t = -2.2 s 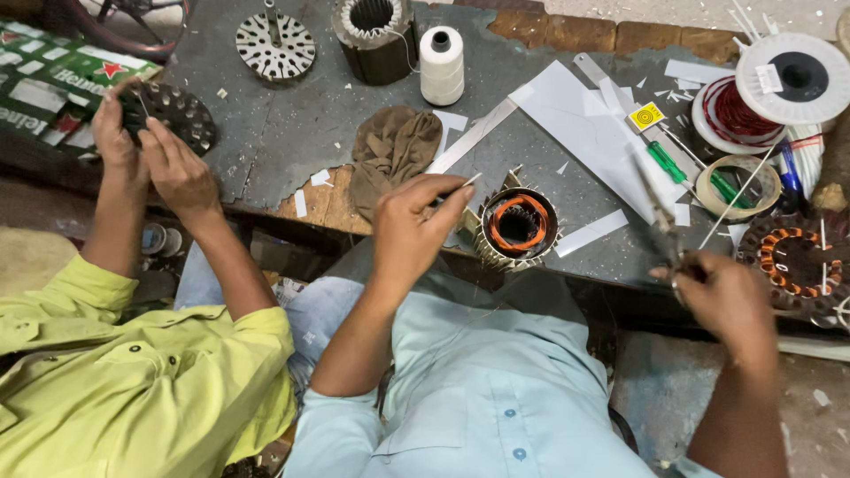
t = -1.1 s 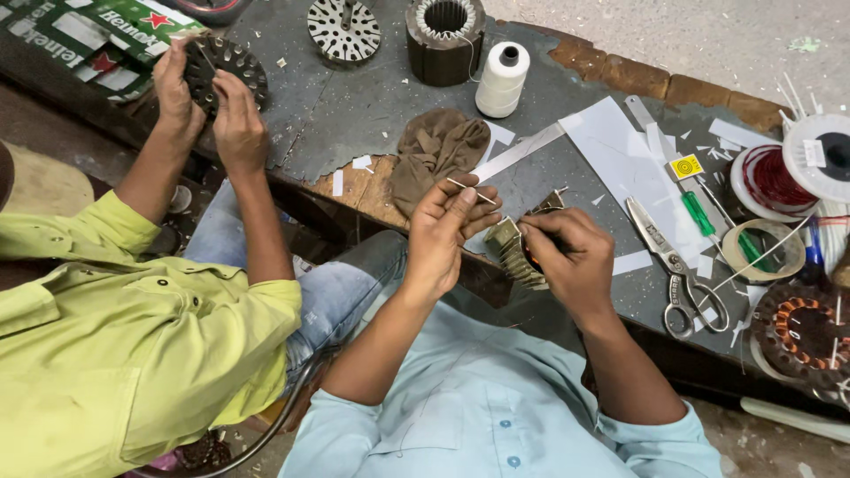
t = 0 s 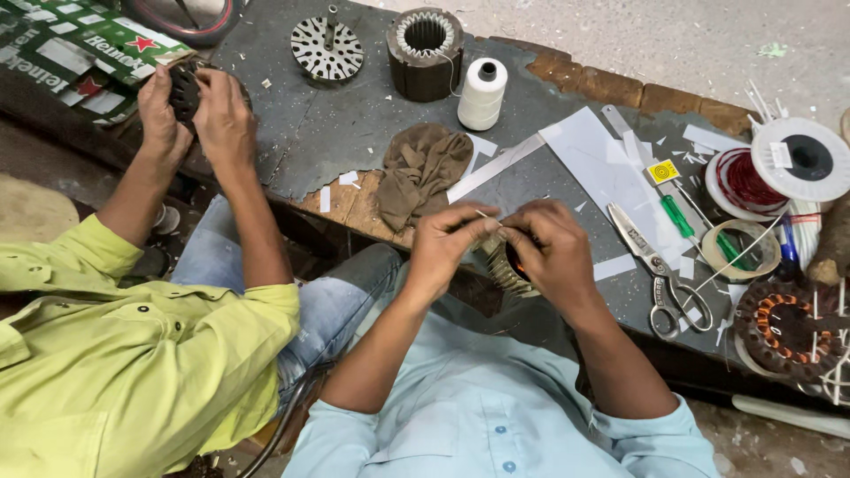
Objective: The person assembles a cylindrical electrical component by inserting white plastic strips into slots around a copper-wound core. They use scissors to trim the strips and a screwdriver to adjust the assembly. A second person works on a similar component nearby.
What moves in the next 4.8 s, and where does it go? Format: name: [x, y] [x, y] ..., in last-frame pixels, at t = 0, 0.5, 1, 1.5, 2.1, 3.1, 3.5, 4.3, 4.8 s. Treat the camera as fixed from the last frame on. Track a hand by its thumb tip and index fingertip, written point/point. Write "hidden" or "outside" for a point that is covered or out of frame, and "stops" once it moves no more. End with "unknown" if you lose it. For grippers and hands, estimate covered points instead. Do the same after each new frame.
copper-wound stator in finned housing: [515, 259] [515, 259] [515, 259] [515, 259] [542, 263] stops
short white sleeve piece: [486, 216] [496, 214] [506, 213] hidden hidden [525, 275] stops
left hand: [488, 223]/[491, 211] [489, 213]/[489, 202] [498, 212]/[500, 202] [509, 219]/[513, 206] [515, 289]/[496, 241] [387, 253]/[386, 246] [534, 327]/[533, 317] [519, 331]/[536, 315] [499, 294]/[505, 281]
right hand: [506, 229]/[509, 219] [515, 225]/[515, 212] [513, 221]/[520, 205] [521, 233]/[519, 215] [584, 301]/[599, 266] [588, 332]/[586, 325] [501, 400]/[492, 377] [536, 353]/[536, 329] [559, 318]/[559, 311]

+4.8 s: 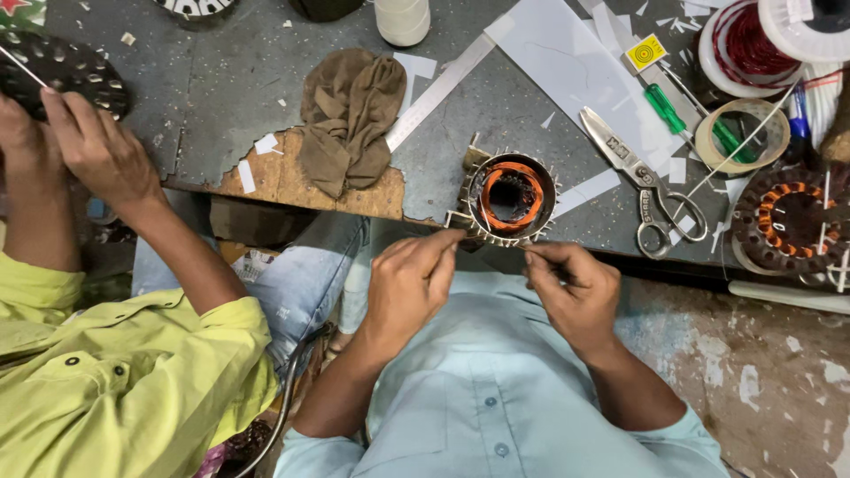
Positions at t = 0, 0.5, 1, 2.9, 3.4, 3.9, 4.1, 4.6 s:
large metal scissors: [643, 177] [643, 177] [643, 177] [606, 325] [626, 372] [526, 315] [480, 323] [505, 326]
left hand: [455, 251]/[459, 234] [463, 281]/[473, 261] [476, 275]/[482, 255] [447, 7]/[451, 4] [450, 179]/[431, 167] [427, 290]/[435, 280] [393, 328]/[401, 320] [367, 168]/[369, 159]
right hand: [529, 259]/[529, 251] [484, 265]/[482, 250] [479, 296]/[475, 283] [617, 368]/[634, 351] [645, 415]/[640, 394] [557, 358]/[541, 332] [524, 374]/[504, 335] [536, 368]/[536, 341]

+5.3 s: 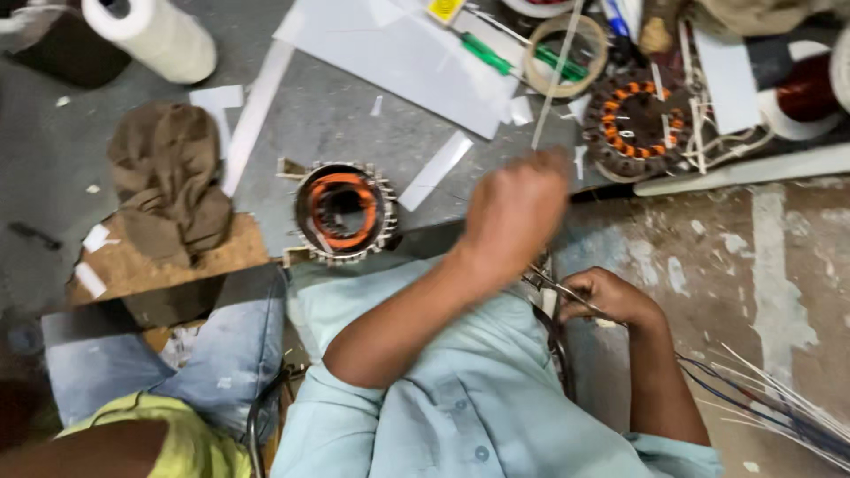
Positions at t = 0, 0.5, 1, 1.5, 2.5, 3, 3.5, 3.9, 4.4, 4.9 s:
large metal scissors: [542, 279] [552, 226] [556, 198] [556, 200] [510, 155] [491, 142] stops
short white sleeve piece: hidden hidden hidden hidden [528, 211] [298, 256] [290, 213] [161, 214] [211, 202] [212, 209]
long white sleeve tube: [555, 77] [566, 80] [573, 58] [568, 49] stops
left hand: [546, 178]/[546, 174] [529, 158]/[534, 139] [513, 140]/[523, 121] [514, 136]/[525, 120] [531, 235]/[538, 221] [308, 278]/[292, 257] [282, 243]/[274, 227] [178, 228]/[177, 217] [181, 222]/[187, 204] [182, 229]/[188, 211]
right hand: [564, 318]/[567, 312] [556, 270]/[557, 264] [558, 238]/[564, 236] [561, 248]/[562, 240] [534, 207]/[543, 183] [443, 201]/[436, 193] [310, 231]/[302, 217] [307, 225]/[301, 212] [297, 216]/[304, 214] [300, 217]/[307, 217]

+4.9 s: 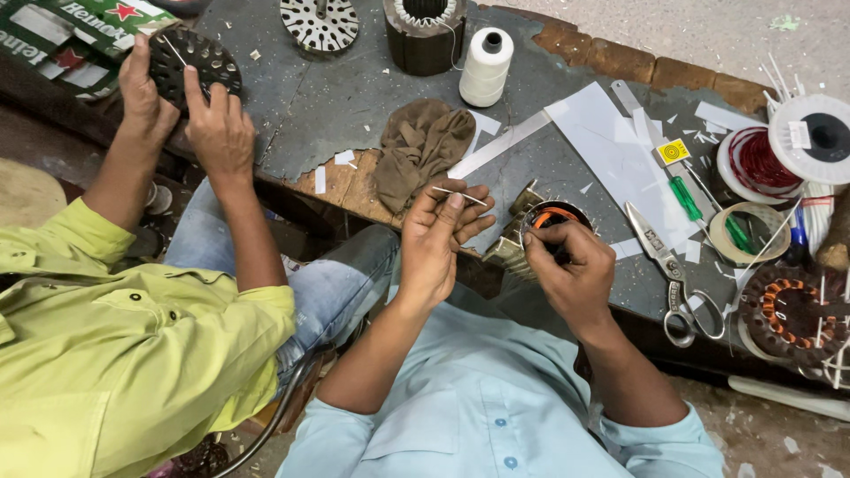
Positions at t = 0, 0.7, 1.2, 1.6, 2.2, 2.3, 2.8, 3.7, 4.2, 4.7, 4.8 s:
large metal scissors: [671, 267] [671, 267] [671, 267] [671, 267] [671, 267] [671, 267] [671, 267] [671, 267] [674, 335] [700, 359] [711, 353]
short white sleeve piece: [458, 195] [519, 231] [515, 245] hidden hidden hidden hidden [537, 259] stops
left hand: [454, 196]/[463, 187] [495, 216]/[501, 202] [525, 217]/[530, 202] [495, 240]/[509, 220] [512, 224]/[510, 217] [514, 234]/[513, 226] [514, 243]/[513, 228] [472, 295]/[464, 272] [663, 313]/[680, 300] [749, 292]/[786, 286] [738, 279]/[756, 272]
right hand: [531, 235]/[536, 238] [534, 243]/[537, 229] [531, 248]/[530, 235] [529, 249]/[522, 240] [530, 244]/[523, 227] [528, 247]/[523, 226] [528, 246]/[524, 235] [686, 316]/[685, 298] [654, 383]/[678, 361] [653, 404]/[637, 401] [678, 401]/[648, 389]

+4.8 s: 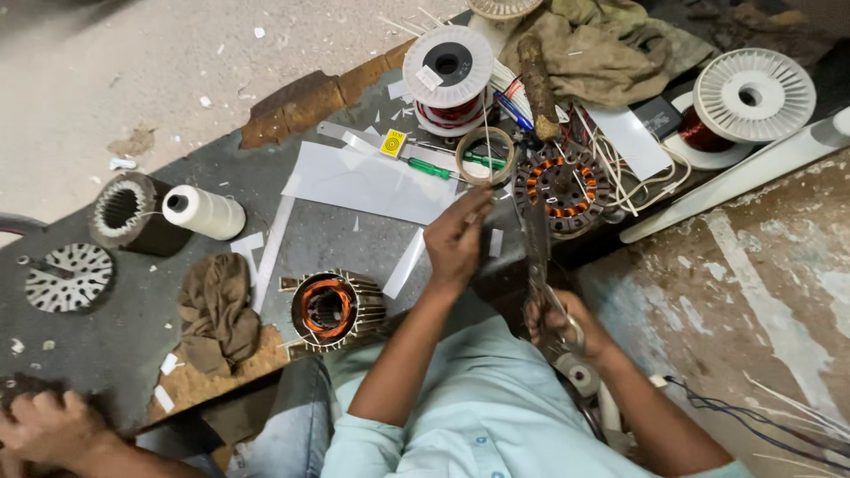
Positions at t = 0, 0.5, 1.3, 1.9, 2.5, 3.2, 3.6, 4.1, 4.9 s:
large metal scissors: [537, 259] [493, 231] [574, 253] [472, 293] [240, 407] [447, 256] [380, 255] [372, 280] [372, 280]
short white sleeve piece: hidden [437, 181] [392, 266] [317, 409] [152, 295] [259, 226] [227, 238] [327, 243] [204, 243]
long white sleeve tube: [487, 141] [475, 120] [475, 133] stops
left hand: [482, 203]/[485, 189] [452, 175]/[448, 161] [486, 262]/[493, 254] [279, 406]/[280, 366] [144, 314]/[123, 304] [263, 230]/[261, 220] [228, 258]/[220, 241] [294, 271]/[291, 257] [204, 249]/[216, 230]
right hand: [545, 317]/[533, 319] [500, 280]/[506, 282] [549, 292]/[552, 284] [491, 330]/[492, 333] [382, 386]/[350, 406] [474, 292]/[492, 275] [431, 276]/[424, 249] [331, 259]/[327, 254] [299, 253]/[296, 246]

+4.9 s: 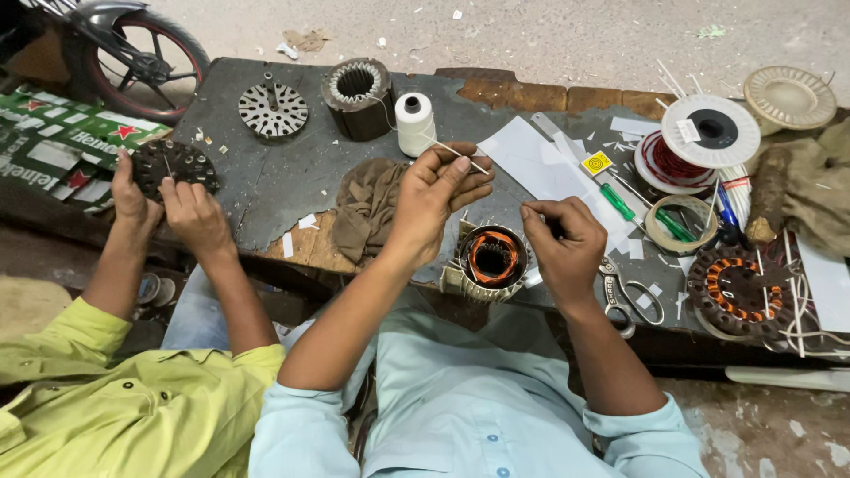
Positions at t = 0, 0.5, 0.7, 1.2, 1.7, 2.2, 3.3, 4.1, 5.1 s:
large metal scissors: [608, 270] [608, 270] [608, 270] [608, 270] [608, 270] [608, 270] [607, 263] [588, 324] [604, 286]
short white sleeve piece: [460, 155] [465, 162] [468, 167] [499, 187] [535, 193] hidden [493, 170] [567, 252] [521, 294]
left hand: [461, 160]/[473, 151] [466, 166]/[479, 156] [474, 176]/[486, 168] [506, 200]/[511, 194] [549, 159]/[556, 148] [512, 151]/[520, 140] [484, 166]/[492, 156] [575, 255]/[573, 247] [513, 299]/[520, 285]
right hand: [525, 209]/[526, 203] [528, 212]/[532, 212] [524, 211]/[527, 208] [522, 217]/[522, 205] [522, 217]/[528, 208] [518, 239]/[517, 232] [620, 320]/[623, 300] [564, 374]/[559, 358] [600, 319]/[612, 307]

